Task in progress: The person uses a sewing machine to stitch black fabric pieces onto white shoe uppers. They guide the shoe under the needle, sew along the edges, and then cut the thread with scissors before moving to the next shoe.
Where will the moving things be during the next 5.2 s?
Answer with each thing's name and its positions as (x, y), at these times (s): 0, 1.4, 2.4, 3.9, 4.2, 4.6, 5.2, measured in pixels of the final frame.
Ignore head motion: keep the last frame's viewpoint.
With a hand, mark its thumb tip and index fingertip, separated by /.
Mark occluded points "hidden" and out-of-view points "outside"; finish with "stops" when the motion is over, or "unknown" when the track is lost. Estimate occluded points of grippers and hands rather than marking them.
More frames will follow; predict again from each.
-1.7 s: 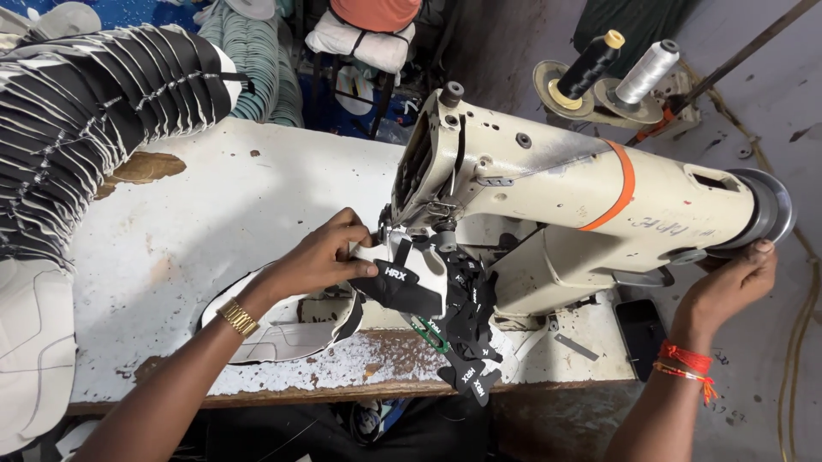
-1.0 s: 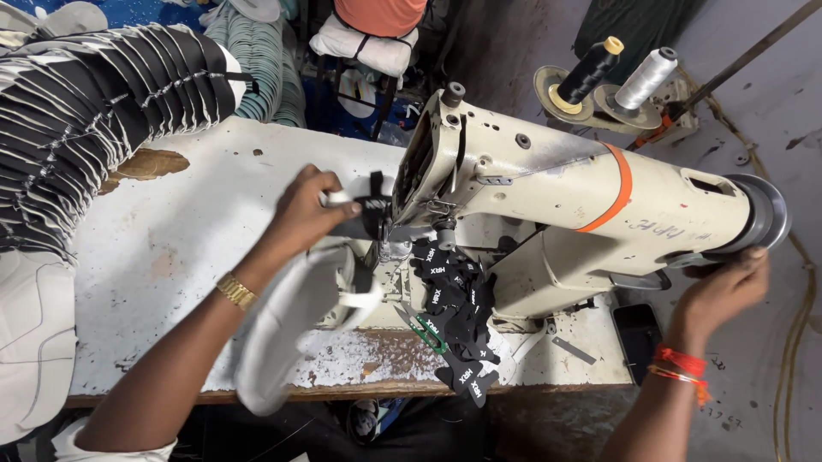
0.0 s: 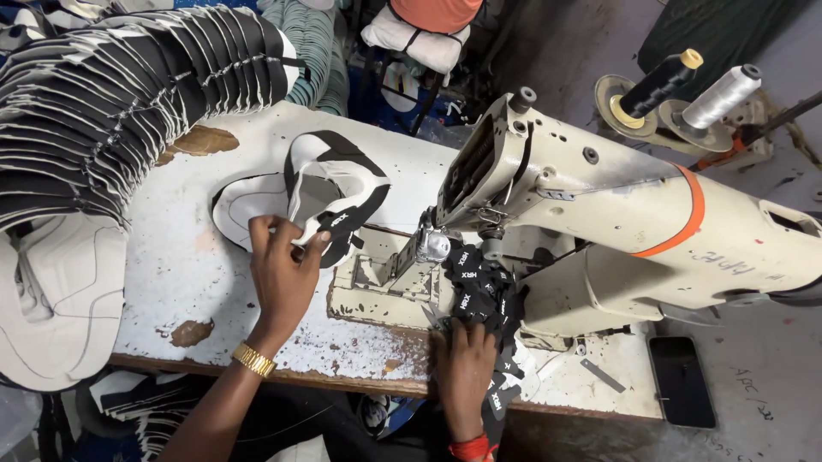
black and white HRX shoe upper: (331, 193) (316, 247) (311, 248) (316, 257) (314, 257) (371, 318) (363, 334)
green thread snips: (437, 321) (367, 270) (337, 276) (337, 304) (355, 313) hidden hidden
left hand: (328, 235)/(303, 240) (329, 276)/(311, 287) (326, 281)/(310, 287) (322, 289)/(308, 286) (302, 280)/(273, 288) (326, 300)/(297, 336) (330, 317)/(298, 345)
right hand: (443, 333)/(458, 322) (376, 284)/(361, 291) (342, 292)/(332, 284) (332, 310)/(336, 302) (359, 329)/(365, 314) (410, 350)/(421, 357) (405, 353)/(415, 353)

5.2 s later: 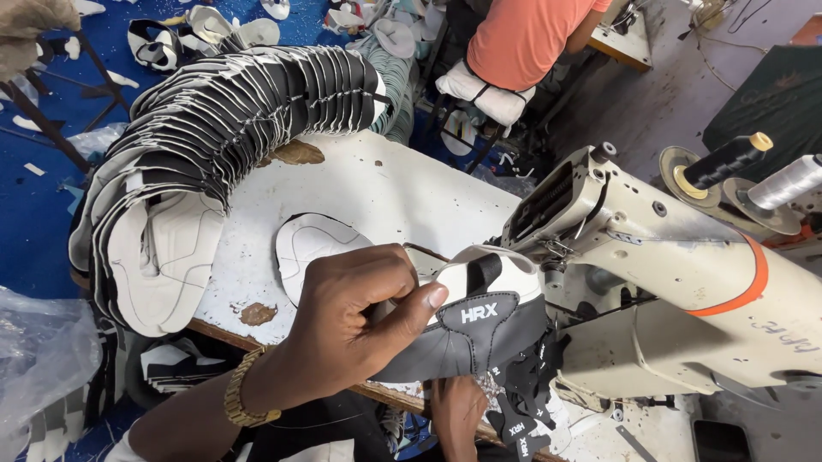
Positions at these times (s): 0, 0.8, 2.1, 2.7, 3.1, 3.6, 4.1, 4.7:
black and white HRX shoe upper: (465, 314) (472, 334) (475, 336) (477, 333) (483, 334) (488, 302) (506, 137) hidden
left hand: (441, 294)/(406, 314) (443, 325)/(388, 339) (431, 329)/(382, 342) (425, 325)/(372, 338) (427, 324)/(373, 341) (391, 286)/(372, 308) (440, 226)/(442, 213) (486, 245)/(490, 236)
right hand: (438, 372)/(447, 374) (433, 375)/(442, 361) (432, 374)/(438, 362) (433, 375)/(438, 360) (431, 380)/(436, 364) (435, 368)/(444, 365) (445, 352)/(458, 336) (443, 353)/(457, 338)

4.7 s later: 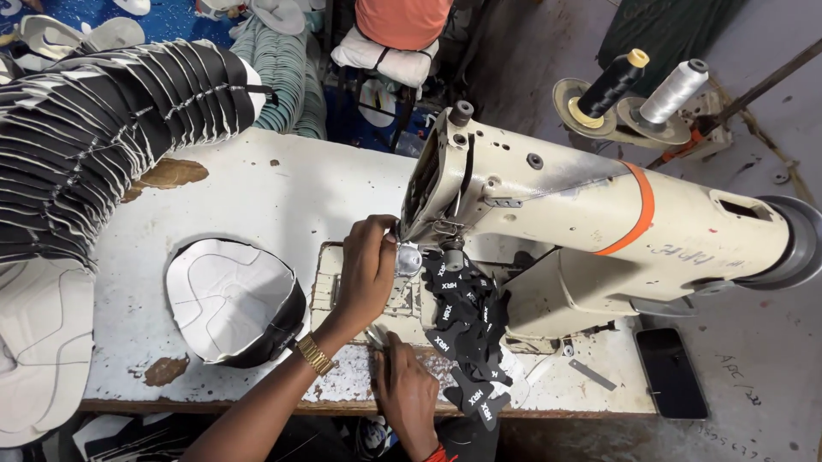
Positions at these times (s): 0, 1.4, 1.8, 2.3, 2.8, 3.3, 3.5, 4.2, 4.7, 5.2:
green thread snips: (376, 338) (401, 335) stops
left hand: (388, 237)/(391, 226) (351, 363)/(349, 342) (346, 353)/(340, 330) (356, 355)/(350, 333) (356, 353)/(349, 331) (355, 353)/(348, 330) (358, 354)/(349, 329) (359, 354)/(351, 331) (397, 264)/(387, 251) (403, 249)/(394, 248)
right hand: (380, 354)/(393, 334) (416, 247)/(411, 264) (427, 261)/(423, 244) (427, 254)/(429, 245) (415, 242)/(416, 237) (418, 239)/(421, 240) (419, 241)/(423, 246) (430, 259)/(433, 251) (418, 355)/(422, 342) (416, 356)/(421, 343)

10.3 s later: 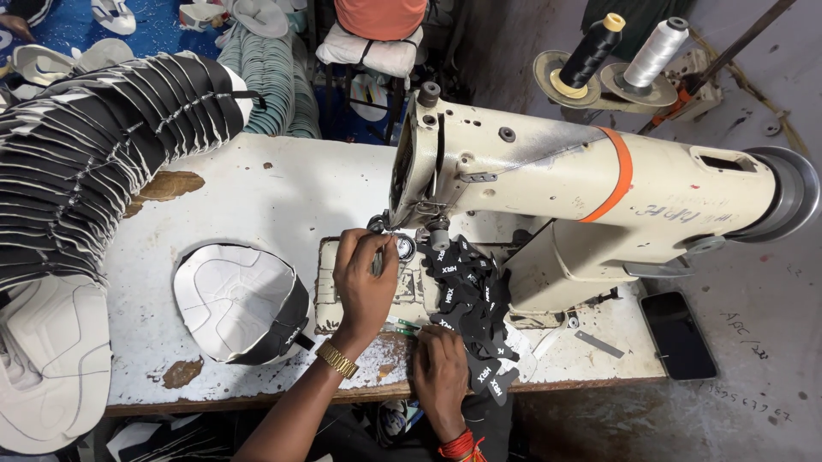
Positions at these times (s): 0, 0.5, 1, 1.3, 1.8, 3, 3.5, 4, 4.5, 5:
left hand: (392, 242)/(387, 238) (391, 242)/(385, 248) (372, 279)/(365, 277) (347, 338)/(343, 328) (348, 344)/(346, 333) (350, 345)/(348, 332) (351, 346)/(349, 332) (355, 349)/(352, 332) stops
right hand: (421, 348)/(422, 333) (420, 348)/(422, 335) (423, 347)/(425, 335) (450, 298)/(448, 287) (415, 252)/(415, 235) (416, 237)/(414, 230) (414, 231)/(411, 237) (413, 229)/(412, 241) (414, 229)/(416, 238) (424, 230)/(425, 235)

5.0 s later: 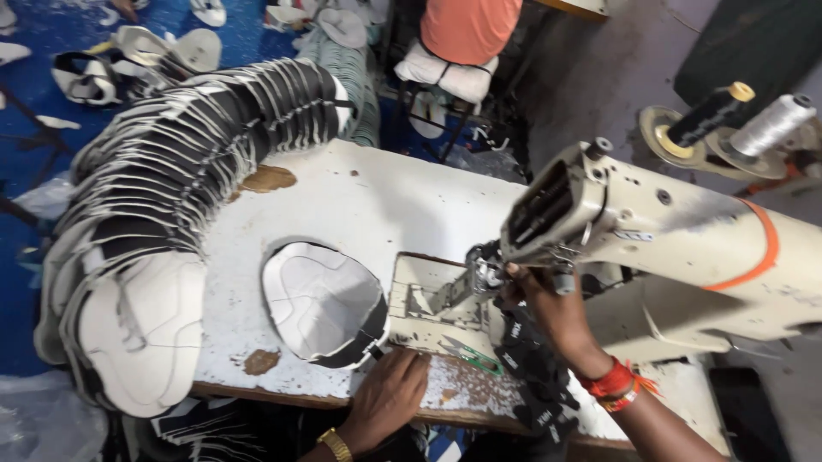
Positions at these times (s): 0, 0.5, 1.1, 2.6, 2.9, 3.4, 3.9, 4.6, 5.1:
black and white HRX shoe upper: (324, 303) (324, 303) (324, 303) (324, 303) (324, 303) (325, 293) (410, 300) (408, 169) hidden
left hand: (425, 375)/(424, 355) (423, 377)/(424, 359) (415, 375)/(413, 357) (421, 371)/(420, 350) (415, 363)/(414, 345) (367, 328)/(353, 323) (406, 323)/(405, 317) (372, 234)/(338, 210) (188, 237)/(154, 231)
right hand: (514, 265)/(512, 270) (512, 267)/(507, 269) (524, 267)/(524, 271) (503, 254)/(481, 238) (495, 326)/(488, 324) (471, 358)/(476, 346) (468, 363)/(475, 348) stops

